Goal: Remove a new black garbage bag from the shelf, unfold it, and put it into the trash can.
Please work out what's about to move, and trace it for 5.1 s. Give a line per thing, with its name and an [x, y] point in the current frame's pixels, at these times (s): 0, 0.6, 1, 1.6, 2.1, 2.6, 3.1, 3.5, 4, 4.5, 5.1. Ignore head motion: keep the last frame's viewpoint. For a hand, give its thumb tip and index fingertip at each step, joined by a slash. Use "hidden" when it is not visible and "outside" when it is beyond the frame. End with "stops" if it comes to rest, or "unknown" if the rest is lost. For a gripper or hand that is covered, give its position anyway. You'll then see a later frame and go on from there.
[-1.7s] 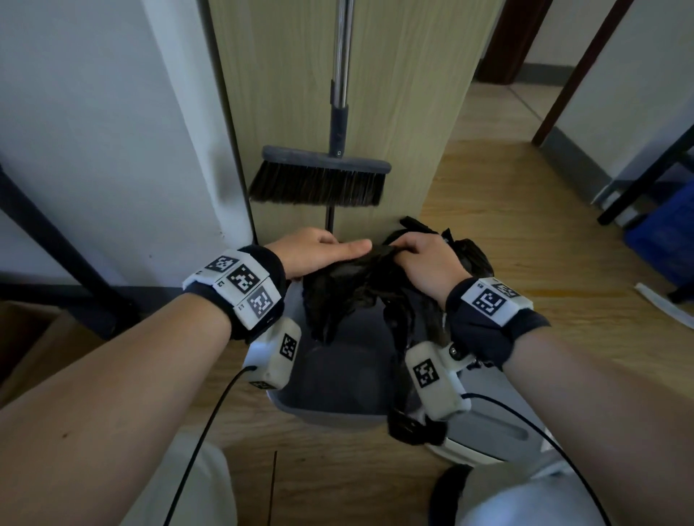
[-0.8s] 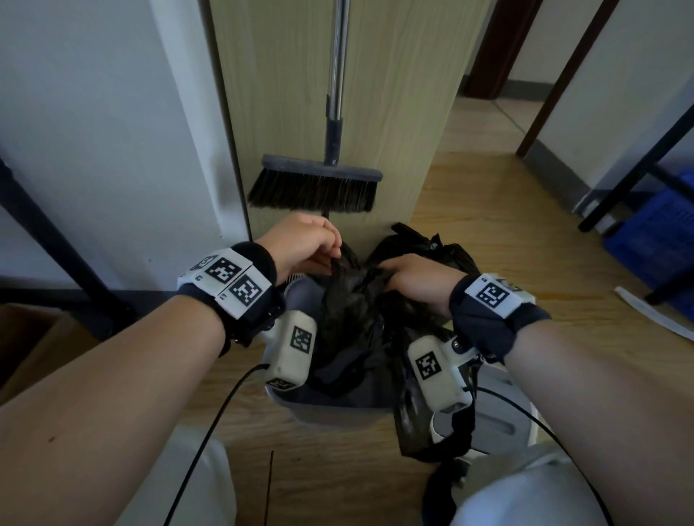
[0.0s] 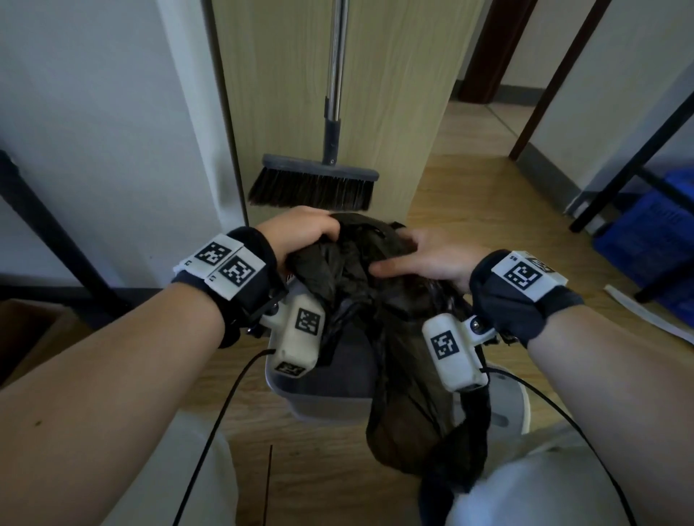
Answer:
thin black bin liner: [390, 325] [384, 271] [370, 303] [389, 273] [356, 283] [393, 272] [358, 304] [347, 308] [343, 313] [350, 302] [352, 306]
left hand: [336, 239]/[349, 241] [291, 254]/[295, 259] [338, 293]/[330, 269] [342, 227]/[335, 228] [347, 229]/[348, 217] [345, 269]/[358, 262] [288, 267]/[283, 250] [298, 237]/[325, 242] [282, 286]/[296, 253] [276, 283]/[294, 241] [286, 287]/[296, 255]
right hand: [368, 271]/[367, 254] [471, 234]/[467, 228] [399, 232]/[394, 234] [430, 199]/[429, 194] [375, 264]/[370, 260] [420, 191]/[425, 200] [440, 257]/[441, 234] [362, 260]/[366, 259] [404, 297]/[383, 272] [413, 300]/[406, 290] [421, 274]/[400, 264]

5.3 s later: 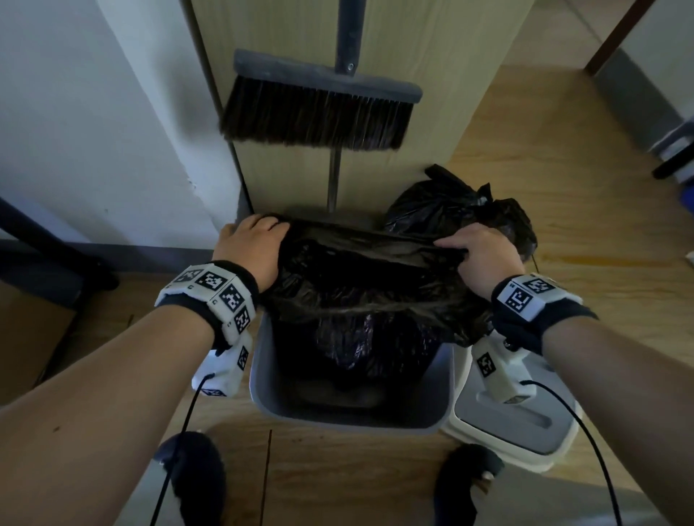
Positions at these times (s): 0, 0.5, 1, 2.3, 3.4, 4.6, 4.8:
thin black bin liner: [367, 293] [361, 305] [354, 333] [349, 325] [361, 357] [367, 366] [366, 368]
left hand: [271, 253]/[287, 218] [263, 271]/[271, 254] [299, 271]/[303, 265] [270, 363]/[254, 365] [306, 444]/[311, 422] [326, 447]/[319, 433] [314, 451]/[314, 440]
right hand: [467, 258]/[433, 241] [460, 293]/[440, 282] [436, 311]/[423, 316] [432, 381]/[450, 393] [445, 435]/[463, 442] [448, 449]/[466, 437] [455, 448]/[469, 439]

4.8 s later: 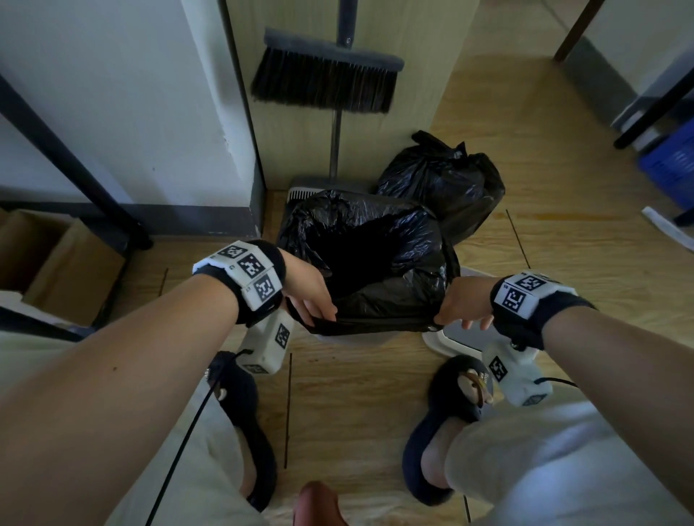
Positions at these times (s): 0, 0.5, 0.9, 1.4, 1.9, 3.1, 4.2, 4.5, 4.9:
thin black bin liner: [369, 264] [377, 272] [368, 266] [351, 240] [359, 249] [356, 260] [357, 274] [347, 268] [311, 242]
gray plastic trash can: [363, 338] [361, 341] [348, 326] [346, 305] [340, 310] [355, 277] [354, 285] [346, 281] [309, 261]
left hand: [334, 314]/[332, 317] [316, 311]/[317, 318] [297, 256]/[290, 243] [277, 262]/[272, 276] [268, 279]/[265, 284] [304, 198]/[291, 210] [300, 228]/[278, 213] [318, 186]/[307, 171] [450, 204]/[442, 197]
right hand: [436, 317]/[448, 318] [449, 314]/[463, 323] [430, 326]/[439, 333] [425, 291]/[414, 270] [408, 307]/[423, 255] [423, 190]/[412, 190] [304, 260]/[303, 261] [351, 225]/[342, 232] [480, 230]/[475, 235]

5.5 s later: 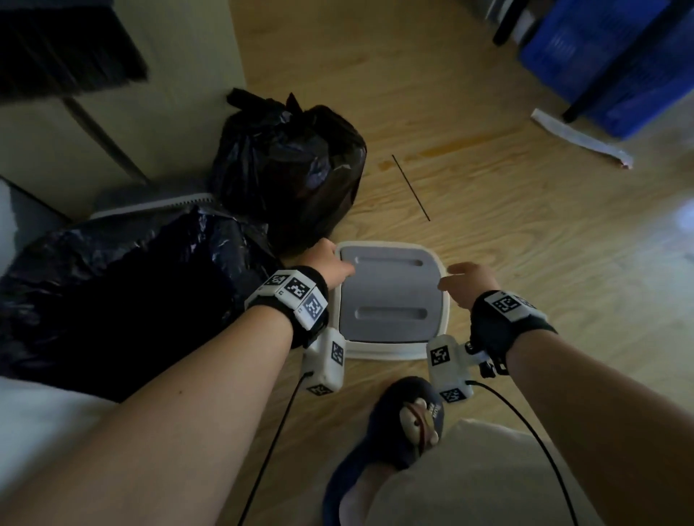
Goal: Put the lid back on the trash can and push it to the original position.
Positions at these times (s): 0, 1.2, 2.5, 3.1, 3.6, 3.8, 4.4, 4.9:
thin black bin liner: [136, 293] [136, 293] [136, 293] [136, 293] [136, 293] [136, 293] [153, 317] [1, 368]
gray plastic trash can: [136, 320] [136, 320] [136, 320] [136, 320] [136, 320] [136, 320] [161, 349] [21, 389]
gray and white swing lid: [390, 298] [418, 277] [75, 334] [94, 342] [101, 336] [103, 327] [22, 309] outside
left hand: [353, 266]/[335, 251] [355, 269]/[354, 208] outside outside outside [16, 391]/outside outside outside
right hand: [440, 285]/[446, 273] [484, 272]/[494, 251] [162, 278]/[150, 216] [193, 334]/[180, 224] [190, 342]/[195, 236] [182, 337]/[198, 235] [52, 301]/[109, 219] outside

